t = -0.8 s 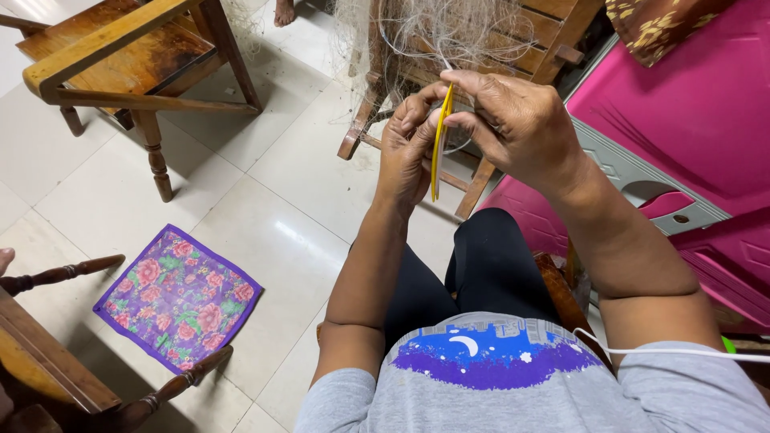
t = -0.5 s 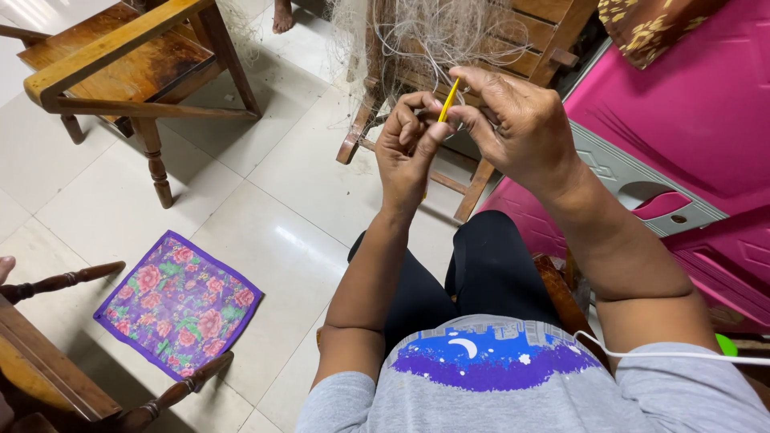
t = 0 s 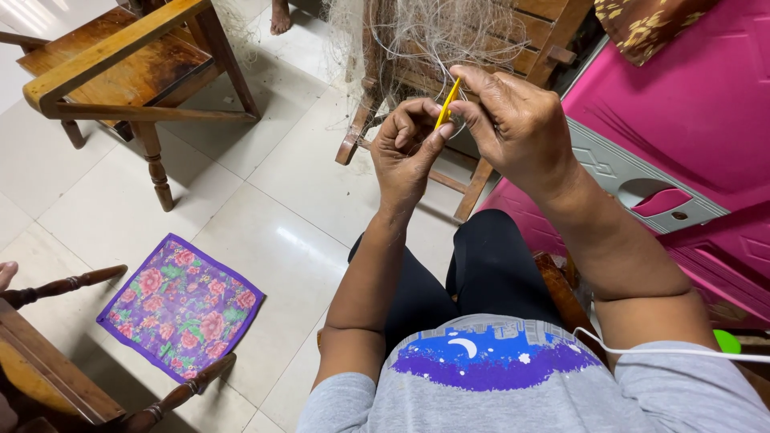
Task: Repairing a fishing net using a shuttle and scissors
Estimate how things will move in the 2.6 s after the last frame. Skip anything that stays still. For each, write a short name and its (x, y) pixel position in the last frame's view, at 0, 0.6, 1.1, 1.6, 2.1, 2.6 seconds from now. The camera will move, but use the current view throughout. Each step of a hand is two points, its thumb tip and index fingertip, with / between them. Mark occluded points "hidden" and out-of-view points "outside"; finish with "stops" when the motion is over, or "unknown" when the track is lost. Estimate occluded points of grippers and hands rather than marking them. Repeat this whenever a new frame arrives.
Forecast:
yellow netting shuttle: (442, 115) (431, 128) (612, 131) (655, 148) (636, 152) (619, 137)
left hand: (447, 130)/(406, 145) (438, 132)/(393, 151) (376, 136)/(369, 140) (382, 157)/(384, 146) (413, 145)/(386, 142) (360, 150)/(370, 134)
right hand: (452, 101)/(457, 70) (426, 158)/(424, 117) (597, 136)/(594, 136) (666, 150)/(674, 135) (637, 162)/(638, 154) (627, 142)/(626, 122)

